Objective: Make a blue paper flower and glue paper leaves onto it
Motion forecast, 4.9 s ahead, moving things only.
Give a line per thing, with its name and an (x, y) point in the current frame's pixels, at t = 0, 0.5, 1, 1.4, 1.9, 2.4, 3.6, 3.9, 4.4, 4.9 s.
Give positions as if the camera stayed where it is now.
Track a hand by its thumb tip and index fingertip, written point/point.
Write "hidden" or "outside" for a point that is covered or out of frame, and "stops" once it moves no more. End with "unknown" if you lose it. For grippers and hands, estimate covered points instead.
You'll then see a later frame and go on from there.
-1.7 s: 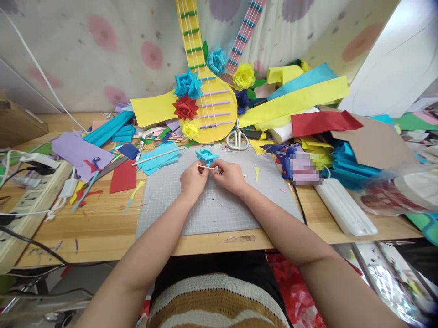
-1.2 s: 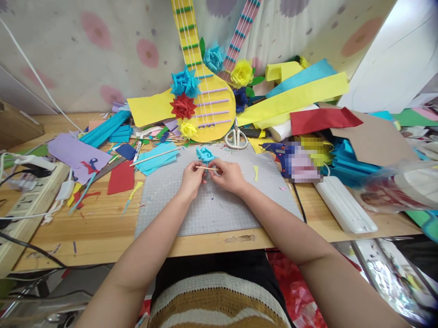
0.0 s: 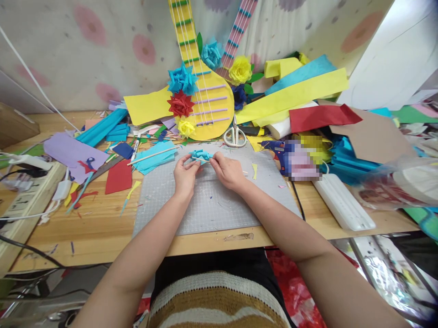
left hand: (201, 160)/(192, 154) (203, 164)/(189, 150) (200, 163)/(190, 155) (199, 161)/(183, 160) (197, 159)/(183, 159) (195, 161)/(182, 159) (193, 161)/(188, 159) (193, 162)/(187, 158) (194, 162)/(189, 160) (193, 160)/(179, 160)

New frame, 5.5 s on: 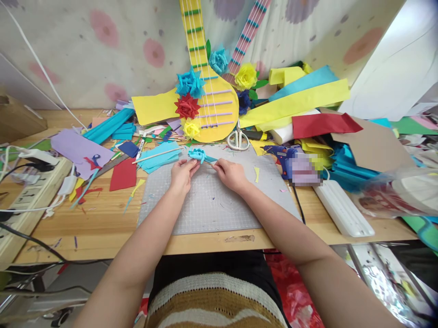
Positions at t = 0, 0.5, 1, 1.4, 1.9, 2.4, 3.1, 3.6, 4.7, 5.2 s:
blue paper flower: (198, 155) (197, 154) (199, 159) (199, 160) (199, 160) (198, 157) (203, 159) (211, 153) (214, 153) (209, 155)
thin wooden stick: (210, 165) (210, 166) (211, 168) (211, 168) (211, 168) (212, 168) (219, 155) (217, 154) (210, 153) (212, 153)
left hand: (195, 161)/(185, 161) (195, 161)/(183, 161) (197, 163)/(185, 162) (197, 164)/(184, 162) (198, 164)/(185, 162) (196, 161)/(184, 161) (196, 163)/(192, 154) (205, 174)/(197, 150) (202, 164)/(199, 163) (207, 162)/(197, 161)

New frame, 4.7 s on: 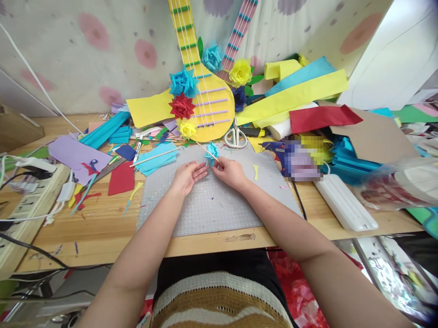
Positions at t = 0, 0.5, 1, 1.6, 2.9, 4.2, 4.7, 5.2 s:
blue paper flower: (211, 152) (207, 154) (212, 156) (211, 157) (218, 155) (205, 154) stops
thin wooden stick: (207, 152) (210, 153) (210, 149) (209, 151) (199, 159) (200, 159) (203, 164) (202, 164)
left hand: (200, 164)/(197, 163) (205, 162)/(195, 161) (205, 166)/(202, 164) (210, 169)/(202, 161) (209, 161)/(202, 160) (199, 161)/(187, 158) (199, 164)/(188, 156) (196, 162)/(185, 160)

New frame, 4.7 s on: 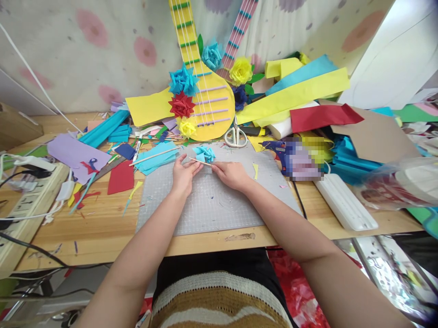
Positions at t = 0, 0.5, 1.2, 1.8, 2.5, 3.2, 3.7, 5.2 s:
blue paper flower: (205, 154) (202, 153) (202, 157) (201, 159) (203, 157) (203, 158) (202, 159) (200, 164)
left hand: (199, 163)/(187, 155) (196, 161)/(184, 159) (197, 162)/(189, 160) (197, 160)/(182, 163) (198, 161)/(189, 159) (198, 163)/(190, 161) (198, 161)/(186, 161) (204, 167)/(193, 153)

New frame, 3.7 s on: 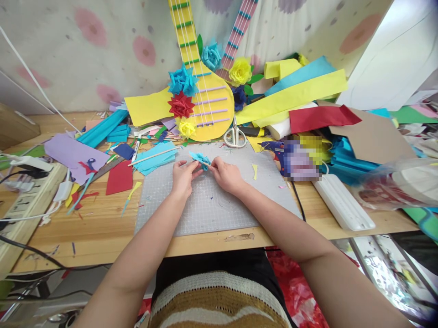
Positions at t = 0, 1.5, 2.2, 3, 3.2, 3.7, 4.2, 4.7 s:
left hand: (197, 162)/(185, 162) (203, 168)/(192, 153) (201, 167)/(190, 151) (202, 161)/(203, 162) (201, 163)/(201, 160) (203, 162)/(199, 160) (200, 162)/(197, 161) (194, 160)/(193, 161)

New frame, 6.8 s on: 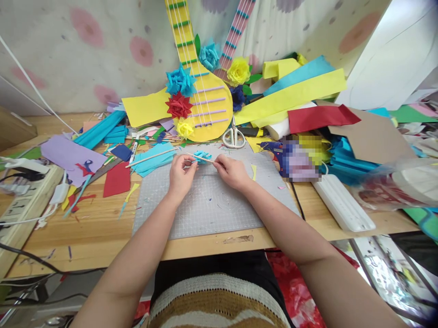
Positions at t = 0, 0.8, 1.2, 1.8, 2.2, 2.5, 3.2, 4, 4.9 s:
thin wooden stick: (202, 159) (203, 155) (201, 155) (201, 155) (200, 155) (198, 159) (199, 159) (195, 168) (200, 164)
left hand: (198, 162)/(195, 161) (205, 166)/(207, 164) (207, 167)/(207, 163) (205, 164)/(206, 161) (205, 166)/(208, 159) (203, 167)/(208, 158) (202, 163)/(193, 158) (200, 162)/(186, 160) (199, 163)/(183, 155)
right hand: (215, 163)/(215, 166) (212, 166)/(211, 164) (212, 167)/(210, 165) (211, 166)/(209, 166) (212, 167)/(209, 164) (211, 168)/(208, 168) (211, 167)/(209, 167) (205, 173)/(207, 166) (210, 166)/(214, 173)

